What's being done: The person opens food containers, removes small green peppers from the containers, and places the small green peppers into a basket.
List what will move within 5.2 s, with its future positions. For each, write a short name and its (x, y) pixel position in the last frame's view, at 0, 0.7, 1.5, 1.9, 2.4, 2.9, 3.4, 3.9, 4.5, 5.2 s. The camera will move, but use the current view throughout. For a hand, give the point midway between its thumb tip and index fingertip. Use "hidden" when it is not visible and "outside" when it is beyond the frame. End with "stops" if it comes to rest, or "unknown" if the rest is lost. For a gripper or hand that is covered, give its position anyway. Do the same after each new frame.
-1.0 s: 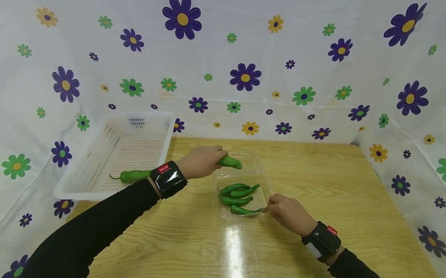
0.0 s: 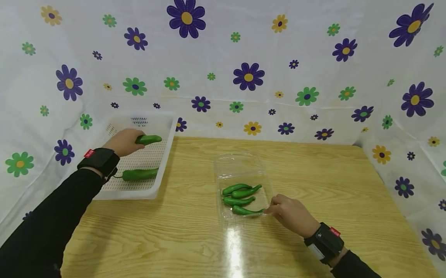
thick green pepper: (145, 139) (147, 157) (148, 163) (147, 164) (144, 167) stops
left hand: (144, 145) (146, 160) (147, 163) (147, 165) (144, 163) (146, 154) (159, 143) (192, 148) (234, 181) (235, 202)

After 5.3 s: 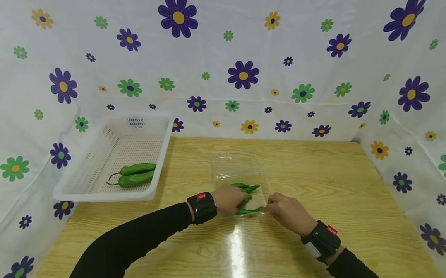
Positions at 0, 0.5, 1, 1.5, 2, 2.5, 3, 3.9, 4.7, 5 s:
small slender green pepper: (245, 202) (244, 202) (243, 202) (243, 204) (244, 197) (221, 171) (174, 141) (137, 145) (147, 156) (148, 159)
left hand: (232, 202) (232, 201) (232, 200) (234, 202) (233, 197) (213, 172) (172, 145) (136, 148) (145, 157) (147, 157)

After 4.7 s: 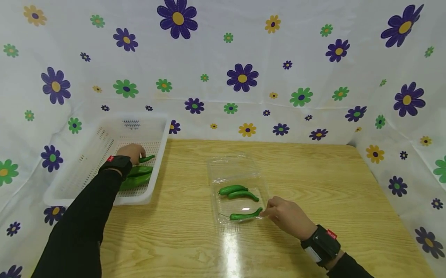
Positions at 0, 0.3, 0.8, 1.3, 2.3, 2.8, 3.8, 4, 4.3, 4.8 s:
left hand: (141, 159) (143, 160) (143, 160) (142, 161) (143, 153) (167, 152) (229, 187) (232, 192) (238, 204) (240, 207)

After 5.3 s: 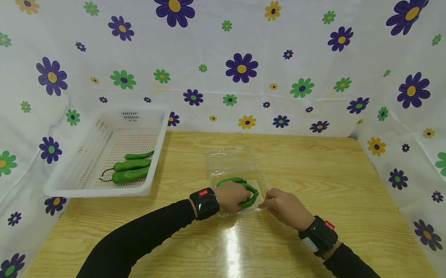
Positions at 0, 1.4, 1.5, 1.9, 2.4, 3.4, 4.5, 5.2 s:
slender green pepper with bent tip: (247, 203) (248, 200) (247, 199) (244, 196) (227, 172) (134, 122) (144, 147) (144, 150)
left hand: (234, 201) (237, 197) (236, 198) (235, 195) (220, 174) (137, 127) (144, 147) (144, 152)

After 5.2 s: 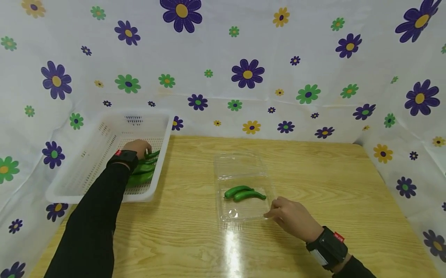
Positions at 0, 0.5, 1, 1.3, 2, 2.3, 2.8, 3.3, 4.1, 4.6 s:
tapered wavy green pepper: (249, 194) (249, 194) (249, 194) (249, 194) (249, 194) (249, 194) (255, 196) (256, 200) (254, 196) (218, 163)
left hand: (146, 156) (145, 154) (148, 142) (183, 153) (239, 189) (241, 191) (240, 192) (242, 196) (240, 190) (208, 159)

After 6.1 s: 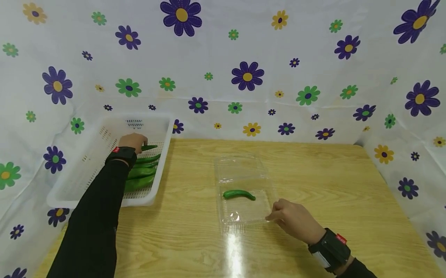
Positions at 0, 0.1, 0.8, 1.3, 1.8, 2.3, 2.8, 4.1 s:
curved green pepper: (239, 193) (239, 193) (239, 193) (239, 193) (239, 193) (239, 193) (239, 193) (248, 197)
left hand: (142, 147) (144, 148) (146, 149) (146, 151) (139, 147) (141, 143) (191, 156) (238, 192)

